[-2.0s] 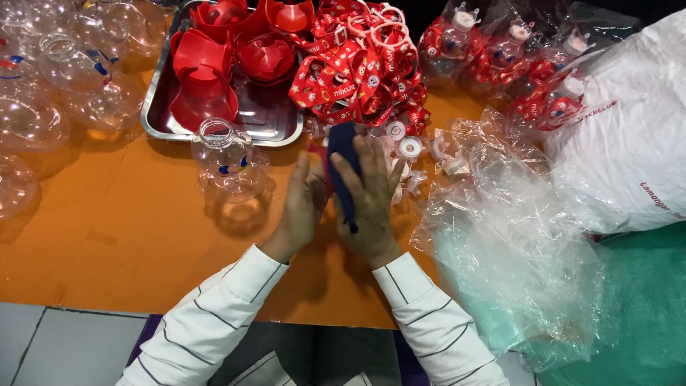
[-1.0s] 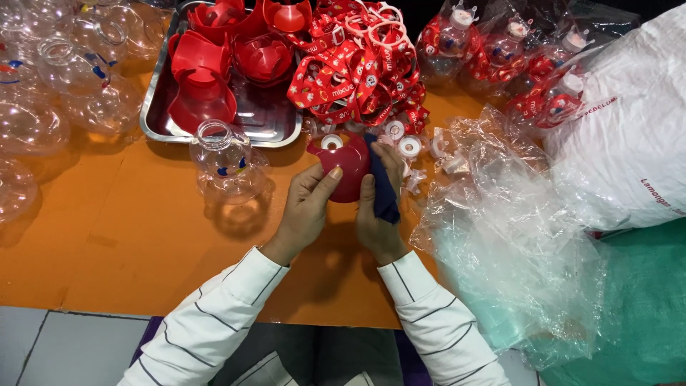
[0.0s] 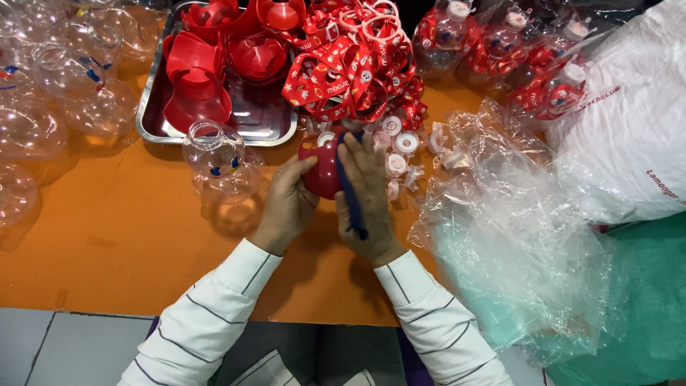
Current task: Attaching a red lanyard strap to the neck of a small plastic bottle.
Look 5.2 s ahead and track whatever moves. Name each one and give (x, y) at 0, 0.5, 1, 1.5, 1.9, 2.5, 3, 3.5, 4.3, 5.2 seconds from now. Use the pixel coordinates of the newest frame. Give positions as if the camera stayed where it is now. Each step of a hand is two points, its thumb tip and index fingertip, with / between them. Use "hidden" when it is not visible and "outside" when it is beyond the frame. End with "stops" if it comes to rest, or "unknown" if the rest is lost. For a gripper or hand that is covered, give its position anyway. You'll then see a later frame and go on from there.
red curved plastic shell: (324, 168) (320, 166) (323, 171) (316, 172) (322, 154) (317, 151) (322, 157) (321, 174) (329, 188) (330, 198)
dark blue cloth: (349, 188) (352, 188) (357, 187) (329, 197) (314, 193) (348, 188) (362, 184) (342, 205) (353, 192) (353, 193)
left hand: (315, 157)/(322, 150) (304, 150)/(306, 145) (295, 161)/(304, 163) (289, 166)/(321, 165) (275, 161)/(303, 146) (290, 143)/(305, 136) (289, 147)/(302, 136) (292, 164)/(309, 176) (309, 161)/(313, 196) (316, 206)/(314, 209)
right hand: (337, 189)/(340, 145) (340, 187)/(343, 144) (345, 183)/(351, 142) (317, 193)/(319, 153) (307, 198)/(292, 167) (331, 184)/(343, 143) (339, 178)/(358, 141) (326, 198)/(353, 151) (343, 179)/(349, 144) (338, 181)/(335, 145)

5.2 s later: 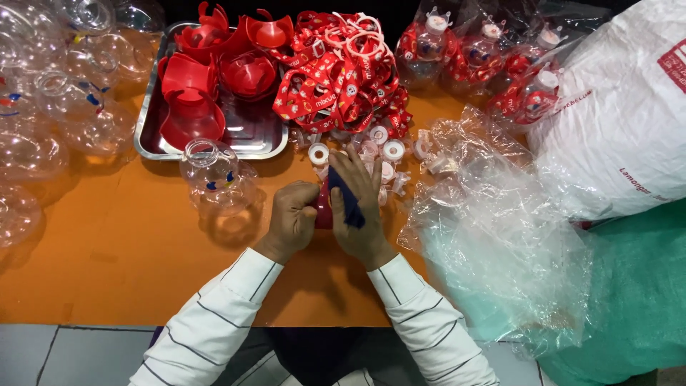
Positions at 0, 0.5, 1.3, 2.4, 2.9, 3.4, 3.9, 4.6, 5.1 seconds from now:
red curved plastic shell: (325, 204) (310, 183) (321, 180) (312, 172) (314, 142) (310, 147) (312, 149) (295, 144) (298, 148)
dark blue cloth: (346, 198) (307, 212) (331, 176) (325, 168) (332, 141) (330, 148) (333, 163) (296, 177) (292, 178)
left hand: (312, 211)/(310, 214) (270, 162)/(292, 191) (310, 169)/(327, 179) (303, 166)/(321, 145) (302, 112)/(325, 108) (292, 123)/(306, 125) (289, 119)/(313, 130) (281, 123)/(312, 121) (275, 125)/(317, 122)
right hand: (332, 188)/(329, 154) (297, 213)/(293, 180) (338, 185)/(340, 146) (328, 162)/(325, 128) (330, 150)/(335, 110) (331, 156)/(340, 118) (336, 155)/(341, 133) (297, 171)/(286, 158) (291, 175)/(284, 163)

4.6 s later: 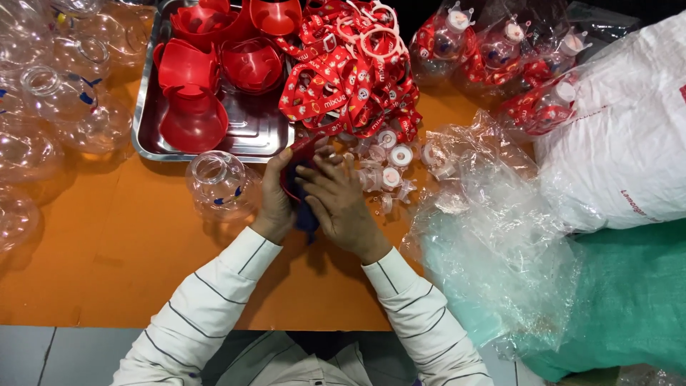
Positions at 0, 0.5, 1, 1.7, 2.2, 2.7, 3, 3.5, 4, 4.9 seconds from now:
red curved plastic shell: (303, 166) (306, 171) (306, 171) (324, 175) (319, 175) (323, 193) (325, 192) (312, 177) (305, 175) (299, 169)
dark blue cloth: (304, 202) (301, 205) (304, 201) (320, 194) (311, 198) (330, 173) (336, 168) (312, 181) (310, 172) (297, 191)
left hand: (289, 147)/(321, 140) (283, 150)/(326, 141) (287, 150)/(322, 148) (307, 165)/(332, 154) (300, 164)/(330, 155) (307, 163)/(336, 162) (309, 159)/(334, 163) (298, 150)/(325, 153) (292, 144)/(314, 152) (275, 150)/(301, 147)
right hand: (305, 197)/(294, 182) (301, 205)/(292, 189) (307, 203)/(296, 192) (334, 183)/(322, 178) (312, 194)/(311, 183) (337, 174)/(335, 162) (342, 170)/(340, 159) (318, 198)/(311, 187) (318, 197)/(308, 182) (293, 225)/(284, 191)

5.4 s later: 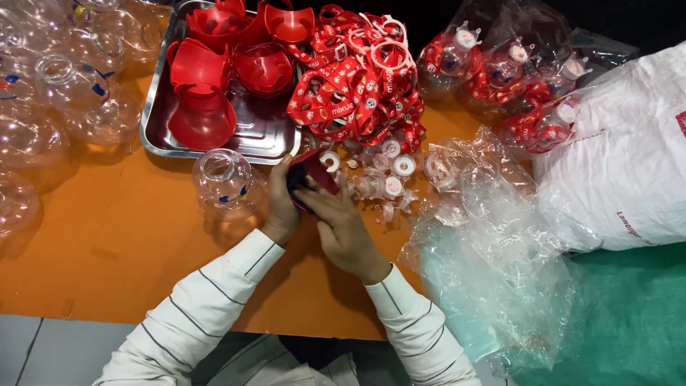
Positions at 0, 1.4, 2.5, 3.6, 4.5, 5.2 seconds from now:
dark blue cloth: (300, 182) (318, 181) (329, 160) (313, 174) (301, 193) (318, 176)
left hand: (290, 159)/(310, 163) (299, 161)/(327, 166) (291, 162)/(303, 170) (283, 151)/(303, 157) (289, 148)/(314, 148) (294, 146)/(309, 156)
right hand: (320, 220)/(293, 193) (329, 208)/(322, 178) (292, 220)/(328, 154) (291, 223)/(308, 179) (298, 235)/(293, 193) (309, 209)/(320, 178)

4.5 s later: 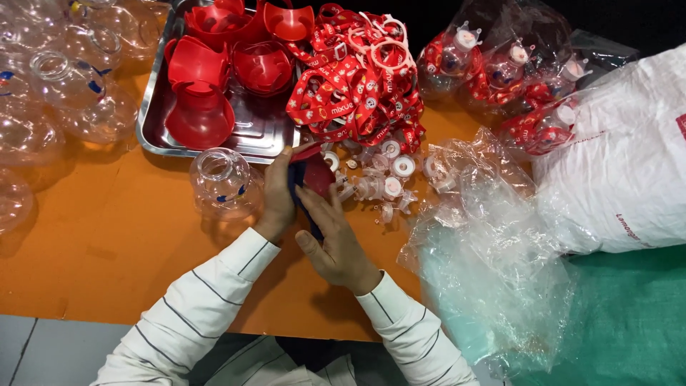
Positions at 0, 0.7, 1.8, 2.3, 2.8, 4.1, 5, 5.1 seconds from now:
red curved plastic shell: (313, 174) (312, 178) (311, 177) (302, 174) (311, 176) (308, 176) (323, 201) (326, 201)
dark blue cloth: (301, 193) (318, 176) (325, 177) (319, 185) (302, 223) (340, 202) (328, 205) (333, 203)
left hand: (290, 147)/(316, 148) (295, 145)/(310, 156) (291, 146)/(303, 159) (286, 146)/(310, 158) (296, 152)/(320, 153) (290, 150)/(304, 155) (314, 169)/(329, 177) (306, 177)/(324, 185)
right hand: (298, 235)/(294, 193) (309, 209)/(320, 178) (311, 200)/(318, 167) (322, 208)/(311, 180) (310, 217)/(293, 197) (320, 222)/(290, 197) (318, 203)/(314, 193) (320, 199)/(322, 192)

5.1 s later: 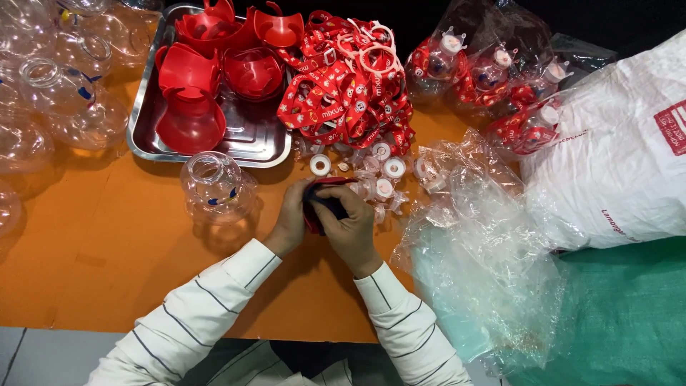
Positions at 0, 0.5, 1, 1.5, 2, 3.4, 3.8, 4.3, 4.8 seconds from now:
red curved plastic shell: (319, 204) (325, 211) (323, 210) (320, 199) (330, 203) (305, 175) (327, 172) (339, 191) (332, 193)
dark blue cloth: (326, 204) (334, 200) (333, 201) (328, 190) (363, 184) (326, 214) (362, 192) (355, 179) (346, 165)
left hand: (299, 180)/(317, 188) (324, 170)/(344, 182) (322, 171)/(342, 179) (307, 165)/(329, 173) (319, 170)/(339, 182) (289, 157)/(309, 163) (318, 162)/(328, 171) (327, 190)/(334, 212) (322, 181)/(335, 194)
right hand: (313, 201)/(315, 194) (337, 186)/(347, 185) (330, 187)/(340, 185) (330, 195)/(328, 182) (352, 178)/(360, 178) (306, 210)/(315, 203) (357, 180)/(362, 183) (359, 199)/(358, 161) (333, 215)/(347, 165)

